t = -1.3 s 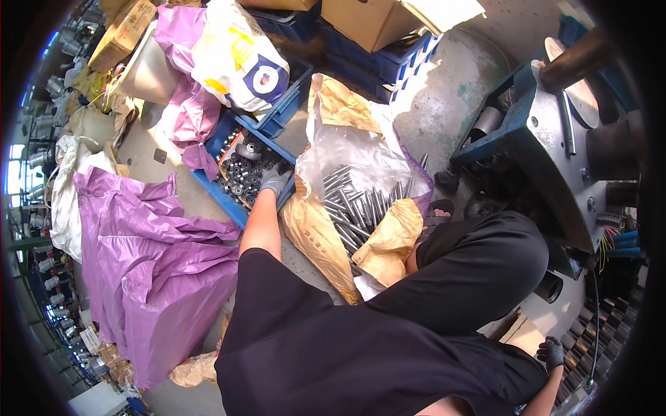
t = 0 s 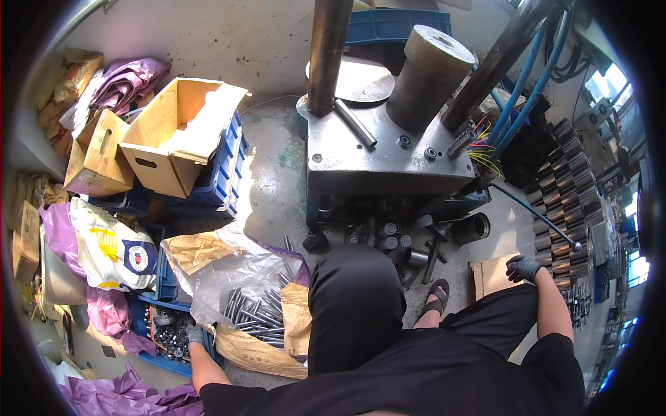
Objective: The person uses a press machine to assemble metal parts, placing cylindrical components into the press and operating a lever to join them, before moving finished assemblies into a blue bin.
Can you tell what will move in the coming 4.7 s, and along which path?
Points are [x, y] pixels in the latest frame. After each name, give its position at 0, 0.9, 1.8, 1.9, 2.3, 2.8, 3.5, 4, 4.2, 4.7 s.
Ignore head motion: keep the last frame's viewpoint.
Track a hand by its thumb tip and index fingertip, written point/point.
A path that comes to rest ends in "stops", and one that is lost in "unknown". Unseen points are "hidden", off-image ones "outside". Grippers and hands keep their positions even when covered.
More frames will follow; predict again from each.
first handful of small metal bearings: hidden hidden [167, 255] [208, 208] [384, 126] [393, 130] [393, 138] stops
left hand: [193, 311]/[198, 310] [200, 320]/[203, 317] [180, 260]/[174, 246] [222, 218]/[219, 196] [391, 138]/[393, 122] [412, 146]/[404, 130] [287, 129]/[290, 127] [166, 335]/[166, 333] [183, 342]/[179, 344] [204, 334]/[184, 332]
right hand: [509, 267]/[506, 266] [504, 270]/[501, 268] [470, 274]/[464, 259] [462, 280]/[453, 266] [461, 272]/[454, 265] [475, 282]/[465, 269] [475, 266]/[470, 252] [484, 259]/[478, 249] [484, 257]/[478, 250] [491, 259]/[487, 254]

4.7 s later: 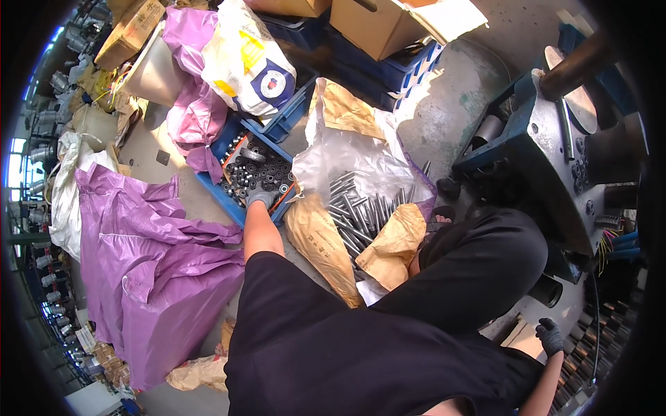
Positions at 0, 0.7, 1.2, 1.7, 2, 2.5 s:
second handful of small metal bearings: hidden hidden hidden [271, 184] [266, 181] [291, 105]
left hand: [279, 191]/[259, 178] [286, 189]/[267, 180] [285, 190]/[273, 185] [283, 188]/[277, 181] [276, 186]/[273, 178] [304, 110]/[298, 101]

